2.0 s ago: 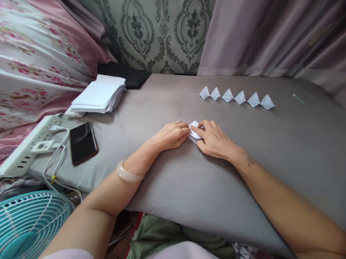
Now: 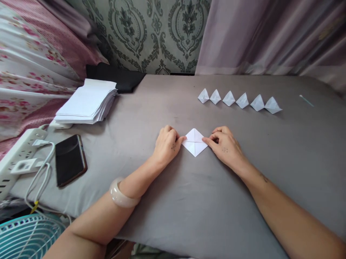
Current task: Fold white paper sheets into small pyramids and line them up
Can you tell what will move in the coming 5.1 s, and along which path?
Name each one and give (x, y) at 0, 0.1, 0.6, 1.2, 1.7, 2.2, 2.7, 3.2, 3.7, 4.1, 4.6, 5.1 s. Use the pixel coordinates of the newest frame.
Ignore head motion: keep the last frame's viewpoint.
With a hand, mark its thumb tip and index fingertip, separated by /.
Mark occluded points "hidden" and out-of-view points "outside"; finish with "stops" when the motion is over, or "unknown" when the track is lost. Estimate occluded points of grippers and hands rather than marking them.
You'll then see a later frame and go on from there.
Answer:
white folded origami paper: (195, 142) (194, 142) (196, 142) (190, 141) (193, 142) (184, 143) (192, 128) (193, 135) stops
left hand: (183, 137)/(178, 141) (183, 137)/(179, 140) (181, 139)/(194, 137) (180, 138)/(180, 137) (186, 140)/(181, 140) (185, 129)/(181, 122) (188, 136)/(186, 134) (184, 136)/(186, 137) (184, 141)/(184, 142) (182, 136)/(179, 139) stops
right hand: (204, 138)/(209, 143) (205, 139)/(210, 142) (213, 133)/(209, 132) (193, 149)/(189, 139) (195, 138)/(195, 130) (195, 138)/(193, 137) (192, 138)/(193, 132) (204, 138)/(196, 137) (199, 143)/(198, 143) (203, 137)/(204, 143) (202, 137)/(205, 143) (201, 138)/(208, 143)

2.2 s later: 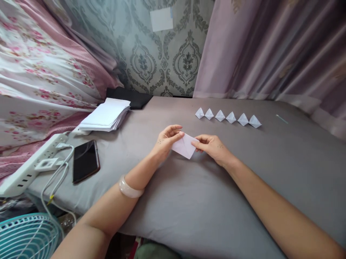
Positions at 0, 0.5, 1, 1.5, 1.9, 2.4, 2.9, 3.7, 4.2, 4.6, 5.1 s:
white folded origami paper: (184, 145) (191, 134) (191, 141) (190, 143) stops
left hand: (185, 133)/(182, 129) (187, 139)/(186, 139) (184, 141)/(185, 142) (184, 147)/(184, 148) (182, 143)/(180, 146) (182, 143)/(179, 145) (183, 143)/(179, 145) (182, 144)/(191, 143) (177, 139)/(178, 141) (179, 142)/(176, 143) (185, 144)/(183, 143)
right hand: (192, 142)/(191, 142) (190, 142)/(191, 138) (200, 142)/(194, 143) (196, 149)/(195, 149) (200, 144)/(201, 149) (199, 144)/(201, 149) (198, 145)/(204, 149) (191, 150)/(187, 146) (188, 152)/(186, 145) (189, 151)/(186, 145) (190, 145)/(188, 146)

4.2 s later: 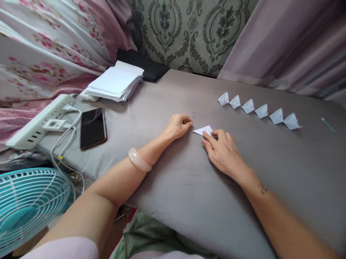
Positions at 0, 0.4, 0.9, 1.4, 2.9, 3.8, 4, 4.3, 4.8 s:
white folded origami paper: (205, 132) (204, 131) (206, 132) (208, 131) (218, 141) (217, 129) (215, 126) (211, 125) (224, 129)
left hand: (193, 125)/(193, 127) (194, 129)/(190, 129) (201, 132)/(198, 130) (202, 134)/(199, 131) (220, 140)/(212, 138) (212, 132)/(209, 129) (211, 132)/(209, 128) (208, 129)/(207, 128) (221, 140)/(216, 127)
right hand: (205, 142)/(202, 133) (205, 141)/(202, 133) (207, 135)/(204, 135) (210, 135)/(211, 126) (223, 134)/(219, 133) (228, 133)/(223, 128) (224, 136)/(219, 125) (222, 138)/(213, 130) (228, 131)/(222, 132)

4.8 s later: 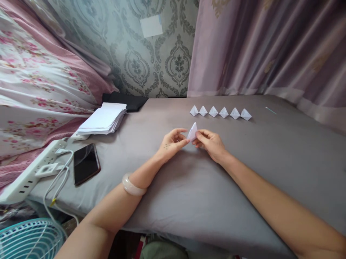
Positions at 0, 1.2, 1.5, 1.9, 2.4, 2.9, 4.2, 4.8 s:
white folded origami paper: (192, 132) (188, 136) (189, 133) (187, 138) (185, 140) (183, 138) (187, 144) (188, 144)
left hand: (191, 140)/(188, 132) (189, 137)/(182, 137) (188, 137)/(184, 127) (189, 138)/(188, 135) (186, 134)/(186, 135) (184, 132)/(181, 134) (190, 143)/(186, 144) (186, 139)/(184, 141)
right hand: (195, 132)/(193, 135) (194, 135)/(196, 137) (194, 136)/(198, 134) (190, 138)/(193, 134) (188, 138)/(187, 139) (182, 142)/(181, 146) (190, 136)/(188, 142) (190, 138)/(190, 145)

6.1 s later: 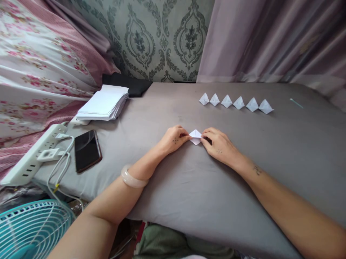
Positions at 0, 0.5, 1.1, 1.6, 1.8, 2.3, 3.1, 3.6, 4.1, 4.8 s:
white folded origami paper: (195, 137) (195, 137) (196, 137) (196, 136) (196, 137) (197, 137) (192, 134) (195, 137) (197, 130) (199, 133)
left hand: (192, 137)/(190, 139) (189, 134)/(187, 137) (188, 134)/(187, 137) (188, 135)/(185, 134) (187, 135)/(186, 131) (187, 134)/(196, 133) (186, 132)/(185, 135) (190, 135)/(189, 137) (194, 128)/(188, 125) (197, 132)/(196, 126)
right hand: (202, 139)/(198, 141) (203, 135)/(203, 139) (202, 134)/(204, 138) (202, 134)/(207, 137) (203, 135)/(208, 136) (209, 130)/(203, 129) (192, 137)/(193, 135) (198, 133)/(197, 126) (201, 129)/(201, 124) (201, 129)/(198, 133)

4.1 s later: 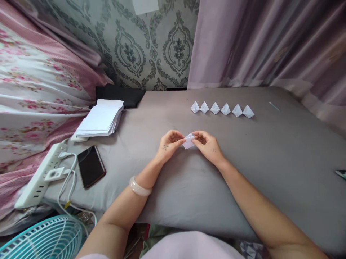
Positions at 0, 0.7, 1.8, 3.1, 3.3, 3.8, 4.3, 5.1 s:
left hand: (186, 141)/(181, 137) (189, 144)/(188, 138) (184, 141)/(186, 138) (181, 143)/(181, 145) (181, 143)/(181, 146) (182, 143)/(180, 144) stops
right hand: (192, 140)/(193, 134) (192, 141)/(189, 144) (193, 142)/(191, 143) (192, 141)/(194, 145) (192, 142)/(194, 145) (194, 141)/(196, 142) (187, 151)/(183, 145) (189, 145)/(185, 145)

